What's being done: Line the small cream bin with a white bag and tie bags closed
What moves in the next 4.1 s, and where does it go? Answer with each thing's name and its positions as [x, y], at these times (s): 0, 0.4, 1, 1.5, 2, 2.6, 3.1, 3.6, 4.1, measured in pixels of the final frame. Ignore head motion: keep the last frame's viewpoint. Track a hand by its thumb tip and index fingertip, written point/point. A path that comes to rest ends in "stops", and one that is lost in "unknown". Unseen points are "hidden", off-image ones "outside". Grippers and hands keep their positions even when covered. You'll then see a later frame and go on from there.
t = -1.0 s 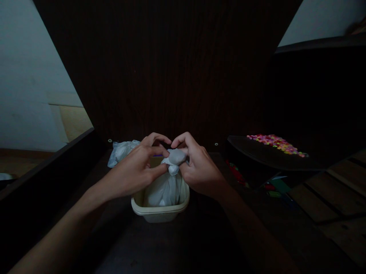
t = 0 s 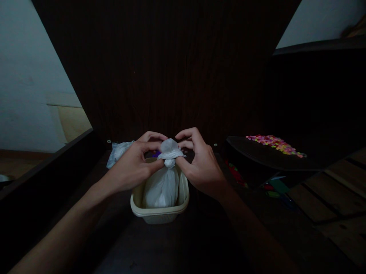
left hand: [173, 159]/[173, 159] [171, 156]/[172, 149] [170, 156]/[172, 154] [171, 156]/[171, 159] [173, 157]/[166, 146] [171, 159]/[171, 152] [171, 159]/[173, 156] [172, 159]/[176, 161] [170, 162]/[175, 166]
right hand: [178, 156]/[176, 141] [178, 160]/[178, 145] [177, 157]/[174, 145] [179, 154]/[170, 152] [179, 156]/[173, 148] [182, 160]/[177, 151] [185, 164]/[177, 160] [180, 162]/[171, 156] [180, 155]/[178, 152]

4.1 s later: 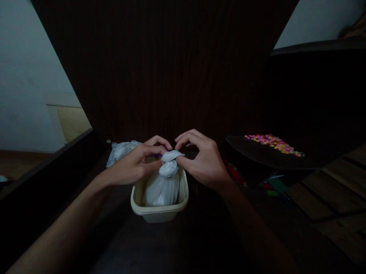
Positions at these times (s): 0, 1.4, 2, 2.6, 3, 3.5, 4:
filled white plastic bag: [164, 185] [163, 186] [164, 183] [165, 186] [165, 181] [165, 183] [171, 175]
left hand: [170, 161]/[174, 165] [172, 166]/[170, 162] [171, 157]/[163, 169] [178, 177]/[172, 162] [177, 158]/[172, 160] [181, 163]/[175, 159] [179, 182]/[176, 172]
right hand: [180, 154]/[177, 152] [174, 170]/[174, 165] [181, 154]/[182, 149] [187, 141]/[189, 137] [184, 154]/[182, 137] [176, 148]/[182, 132] [193, 132]/[200, 124]

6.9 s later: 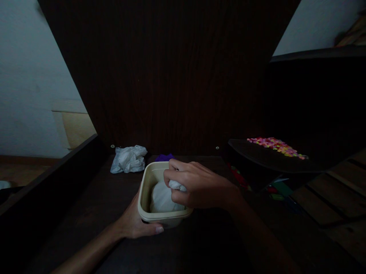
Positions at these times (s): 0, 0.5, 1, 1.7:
filled white plastic bag: [165, 198] [173, 169] [209, 136] [195, 155]
small cream bin: hidden [167, 202] [168, 195] [168, 194]
right hand: [173, 190]/[169, 190] [195, 142]/[201, 142] [219, 119]/[229, 114] [200, 149]/[202, 145]

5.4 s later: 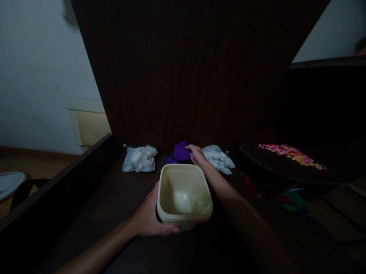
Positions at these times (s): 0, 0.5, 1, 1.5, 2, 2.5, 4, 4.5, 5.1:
small cream bin: [184, 196] [184, 196] [184, 195] [184, 194] [182, 198] [184, 201] [183, 207] stops
purple cloth: [182, 151] [183, 149] [222, 148] [178, 228] [183, 219] [177, 226] [174, 202] [180, 221] [179, 221]
right hand: [184, 143]/[182, 145] [187, 145]/[186, 144] [218, 144]/[218, 140] [189, 232]/[181, 230] [193, 216]/[170, 197] [173, 217]/[178, 222] [163, 273]/[162, 225] [174, 262]/[167, 227] outside/[168, 223]

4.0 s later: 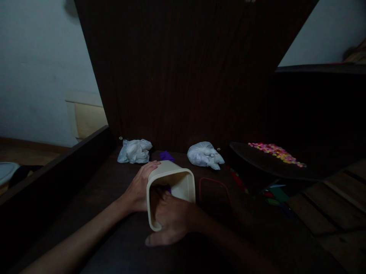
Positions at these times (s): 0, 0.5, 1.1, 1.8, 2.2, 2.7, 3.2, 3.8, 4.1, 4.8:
small cream bin: [170, 193] [171, 195] [171, 194] [170, 193] [173, 194] [167, 192] [162, 187] [168, 194] [168, 192] [167, 189]
purple cloth: [164, 190] [168, 208] [168, 208] [168, 207] [174, 192] [165, 189] [159, 200] [168, 189] [168, 191] [169, 198]
left hand: [164, 202]/[160, 169] [162, 208]/[161, 169] [164, 206]/[162, 172] [162, 207]/[160, 167] [165, 202]/[162, 169] [160, 197]/[159, 166] [156, 196]/[154, 163] [162, 200]/[159, 169] [161, 200]/[159, 169] [161, 199]/[157, 163]
right hand: [149, 248]/[152, 210] [161, 243]/[156, 213] [152, 270]/[158, 209] [162, 226]/[155, 212] [165, 211]/[161, 196] [151, 258]/[150, 203] [146, 247]/[150, 200] [160, 256]/[159, 206] [157, 255]/[164, 215] [149, 243]/[162, 219]

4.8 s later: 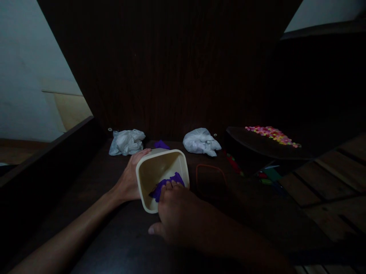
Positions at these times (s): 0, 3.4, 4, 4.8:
small cream bin: [162, 179] hidden hidden [153, 172]
purple cloth: [165, 187] [151, 192] [147, 181] [161, 183]
right hand: [146, 233]/[160, 208] [150, 228]/[154, 203] [144, 201]/[149, 197] [156, 211]/[154, 183]

